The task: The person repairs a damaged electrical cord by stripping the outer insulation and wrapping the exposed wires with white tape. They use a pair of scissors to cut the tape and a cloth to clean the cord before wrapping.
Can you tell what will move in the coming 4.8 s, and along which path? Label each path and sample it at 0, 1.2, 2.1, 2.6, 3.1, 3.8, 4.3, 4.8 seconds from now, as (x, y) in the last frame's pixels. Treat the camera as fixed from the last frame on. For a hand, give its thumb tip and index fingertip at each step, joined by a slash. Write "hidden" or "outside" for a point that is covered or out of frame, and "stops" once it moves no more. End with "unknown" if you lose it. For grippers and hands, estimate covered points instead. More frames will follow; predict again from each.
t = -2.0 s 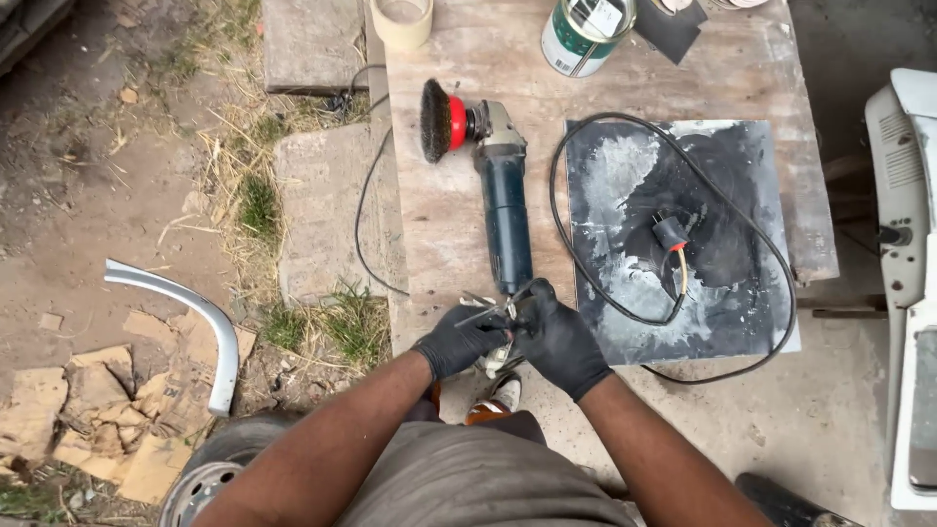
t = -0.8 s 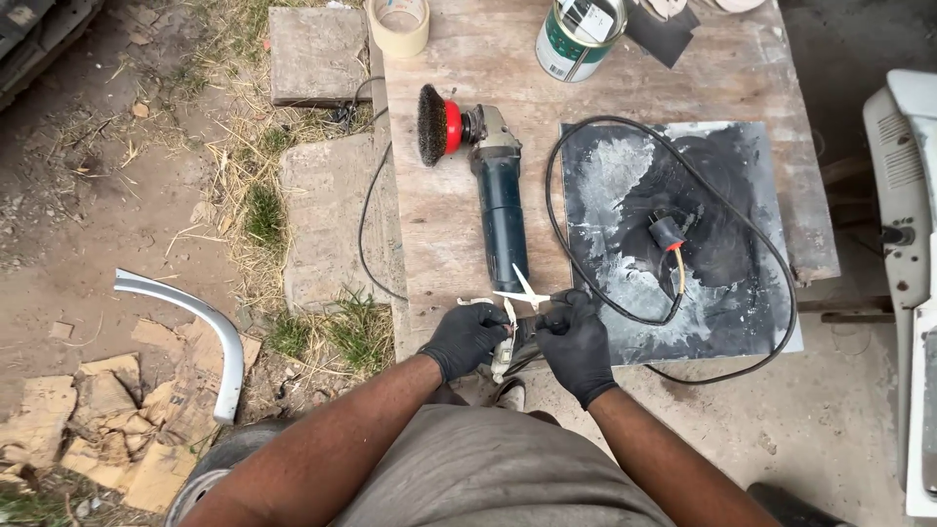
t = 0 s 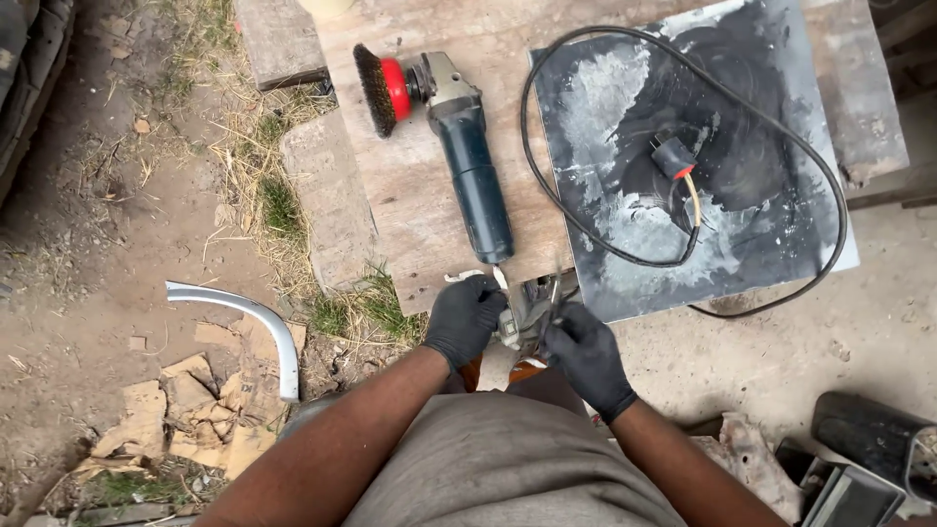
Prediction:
metal scissors: (555, 307) (537, 353) (539, 344) (531, 336) (545, 346) (534, 347) (523, 345) (527, 338)
right hand: (543, 332)/(546, 322) (539, 368)/(535, 387) (548, 363)/(547, 389) (543, 354)/(543, 361) (552, 368)/(554, 391) (539, 365)/(546, 378) (526, 368)/(526, 371) (532, 361)/(529, 368)

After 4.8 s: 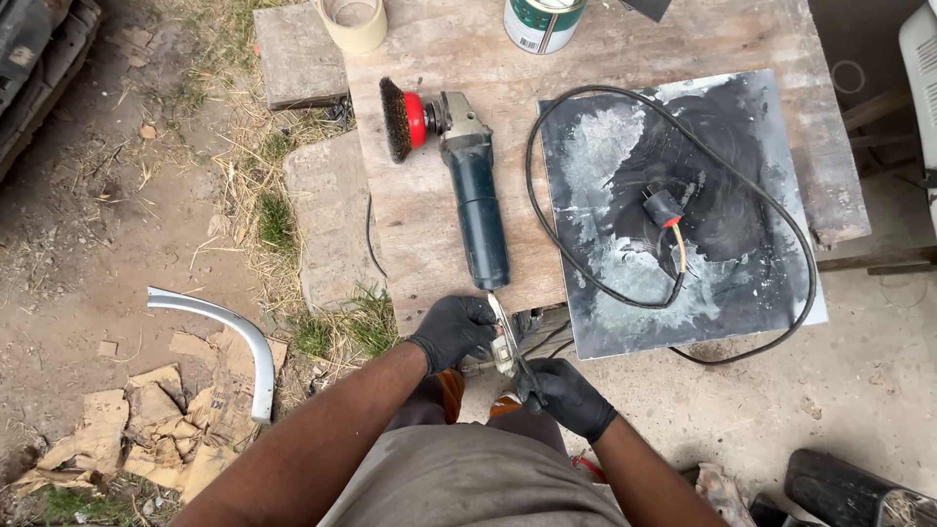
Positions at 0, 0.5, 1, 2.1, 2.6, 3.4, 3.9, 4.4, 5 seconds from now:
metal scissors: (521, 363) (523, 363) (518, 359) (552, 366) (516, 319) (533, 290) (524, 303) (539, 294) (522, 280)
power cord with white-taped wire end: (499, 332) (499, 330) (497, 331) (501, 313) (500, 319) (520, 331) (514, 345) (500, 335) (501, 324)
left hand: (500, 335)/(495, 330) (500, 334)/(496, 333) (498, 334)/(487, 333) (506, 322)/(492, 323) (497, 322)/(490, 322) (508, 312)/(509, 316) (495, 327)/(493, 327) (507, 334)/(506, 318) (511, 338)/(505, 323)
right hand: (525, 386)/(522, 394) (533, 386)/(533, 391) (518, 377)/(527, 390) (540, 382)/(543, 380) (502, 355)/(526, 324) (529, 329)/(531, 321) (523, 346)/(525, 330) (529, 331)/(540, 311) (519, 318)/(540, 295)

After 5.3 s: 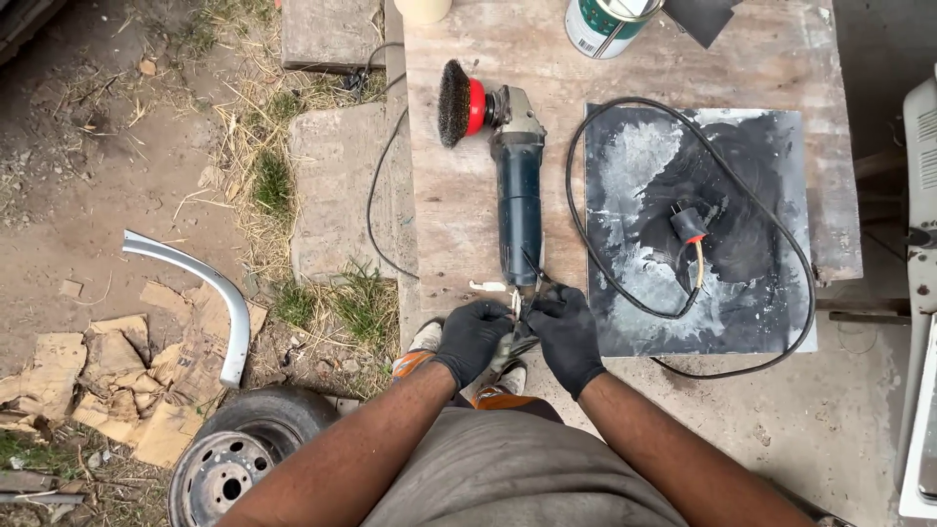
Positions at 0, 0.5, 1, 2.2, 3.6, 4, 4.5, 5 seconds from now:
metal scissors: (545, 280) (539, 277) (539, 284) (547, 279) (535, 351) (537, 353) (531, 355) (527, 351)
left hand: (514, 317)/(511, 313) (504, 314)/(504, 312) (507, 310)/(511, 303) (517, 316)/(516, 296) (510, 307)/(513, 291) (513, 307)/(513, 292) stops
right hand: (529, 312)/(546, 293) (521, 308)/(540, 287) (506, 317)/(526, 290) (535, 299)/(538, 291) (548, 364)/(533, 377) (541, 375)/(531, 382) (530, 380)/(529, 394) (526, 381)/(533, 392)

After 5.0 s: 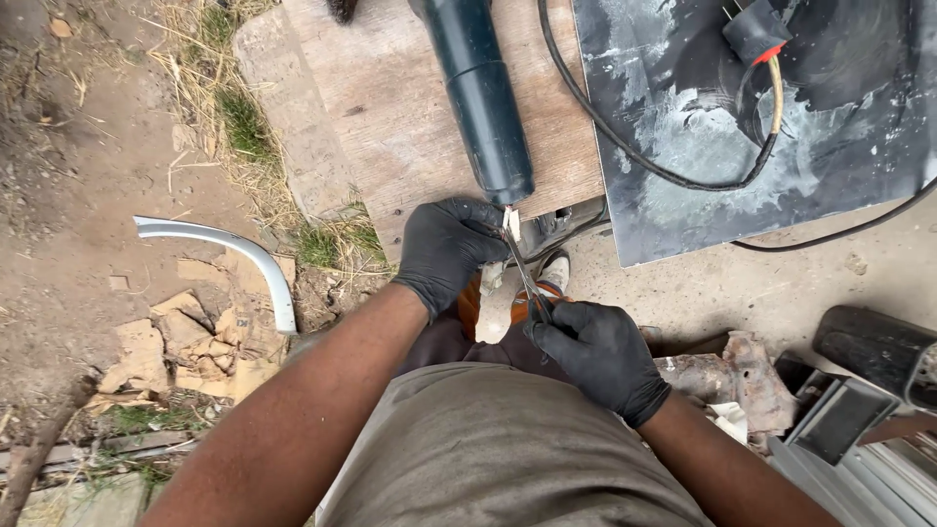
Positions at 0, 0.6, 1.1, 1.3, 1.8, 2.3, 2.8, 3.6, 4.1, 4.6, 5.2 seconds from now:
metal scissors: (531, 291) (540, 283) (532, 283) (529, 285) (527, 301) (537, 303) (534, 289) (554, 134) (553, 147) stops
left hand: (515, 247)/(502, 220) (507, 242)/(498, 221) (510, 240)/(499, 222) (511, 244)/(503, 224) (512, 243)/(510, 222) (512, 239)/(509, 220) (511, 245)/(505, 222) (507, 241)/(507, 219) (512, 251)/(512, 233) stops
right hand: (536, 331)/(548, 342) (535, 333)/(552, 337) (525, 328)/(543, 332) (525, 327)/(537, 331) (525, 328)/(521, 344) (536, 342)/(534, 343) (537, 336)/(556, 339) (562, 163)/(574, 159) (555, 155)/(560, 161) (514, 230)/(527, 223) (517, 218)/(536, 217)

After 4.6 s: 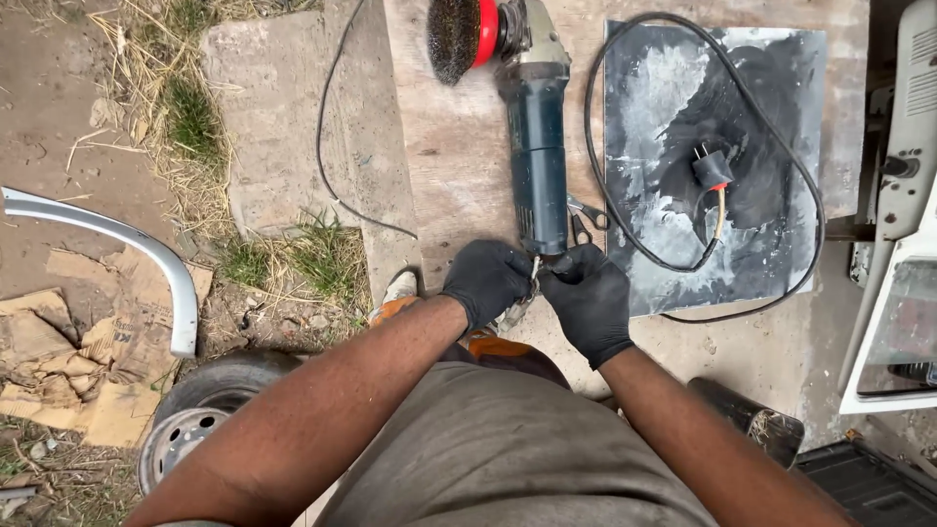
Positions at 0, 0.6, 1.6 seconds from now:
right hand: (546, 275)/(560, 271) (544, 266)/(564, 267) (582, 225)/(592, 214)

